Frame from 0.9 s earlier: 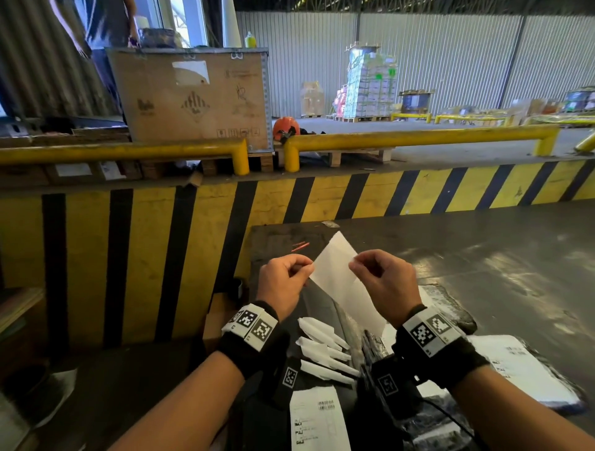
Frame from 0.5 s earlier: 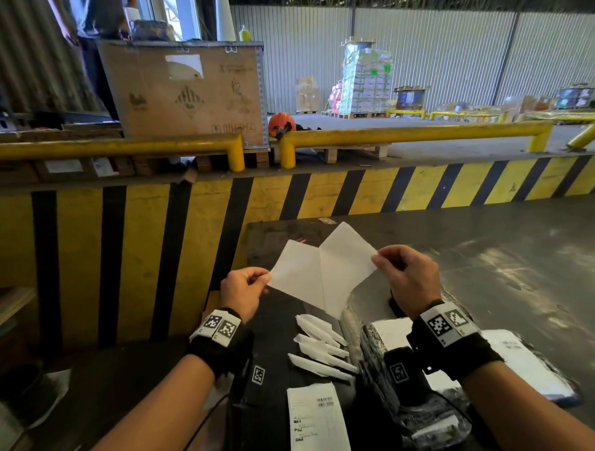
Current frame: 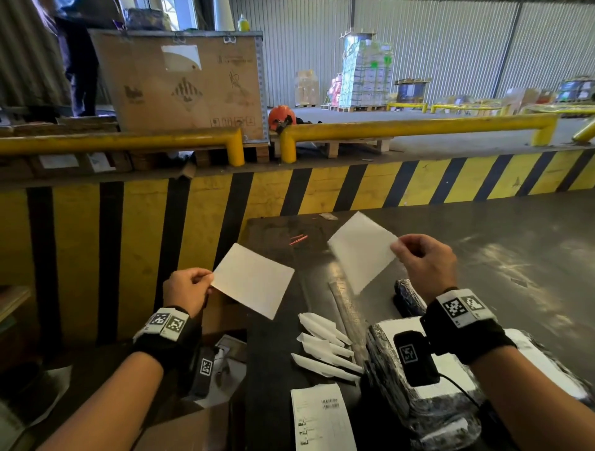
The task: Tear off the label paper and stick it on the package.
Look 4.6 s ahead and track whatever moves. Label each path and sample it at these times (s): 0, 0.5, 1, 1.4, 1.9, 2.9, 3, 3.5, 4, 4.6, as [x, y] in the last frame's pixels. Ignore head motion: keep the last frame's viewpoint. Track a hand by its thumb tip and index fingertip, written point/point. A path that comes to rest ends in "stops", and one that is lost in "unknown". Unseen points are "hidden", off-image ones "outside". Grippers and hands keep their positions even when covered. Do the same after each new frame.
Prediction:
white printed shipping label: [253, 280] [250, 317] [261, 331] [333, 294] [436, 253] [475, 249] [466, 252] [447, 275] [437, 288] [436, 293]
white label backing sheet: [363, 249] [313, 294] [323, 323] stops
left hand: [211, 276]/[212, 275] [234, 290]/[234, 289] [257, 298]/[259, 295] [317, 245]/[319, 243] [424, 209]/[430, 214] [454, 249]/[455, 243] [447, 251]/[443, 246] [432, 272]/[424, 268] [422, 285]/[410, 278] [420, 291]/[410, 286]
right hand: [393, 243]/[394, 241] [317, 289]/[315, 285] [311, 297]/[312, 295] [333, 272]/[338, 270] [452, 233]/[448, 236] [489, 245]/[496, 239] [479, 247]/[486, 241] [460, 269]/[460, 265] [449, 280]/[446, 275] [449, 285]/[445, 281]

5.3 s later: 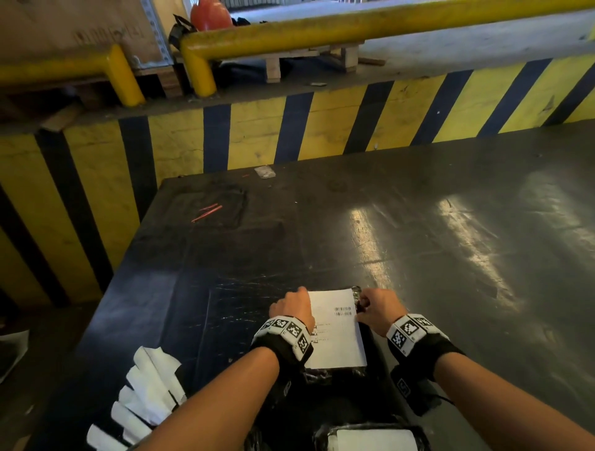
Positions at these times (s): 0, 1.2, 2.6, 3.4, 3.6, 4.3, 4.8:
left hand: [305, 314]/[304, 297] [329, 313]/[324, 291] [311, 363]/[329, 326] [320, 342]/[313, 306] [327, 331]/[321, 297] [321, 316]/[304, 289] [327, 307]/[303, 282]
right hand: [357, 312]/[359, 310] [342, 311]/[335, 290] [349, 357]/[343, 315] [357, 339]/[348, 308] [347, 318]/[338, 294] [350, 322]/[354, 294] [351, 317]/[354, 290]

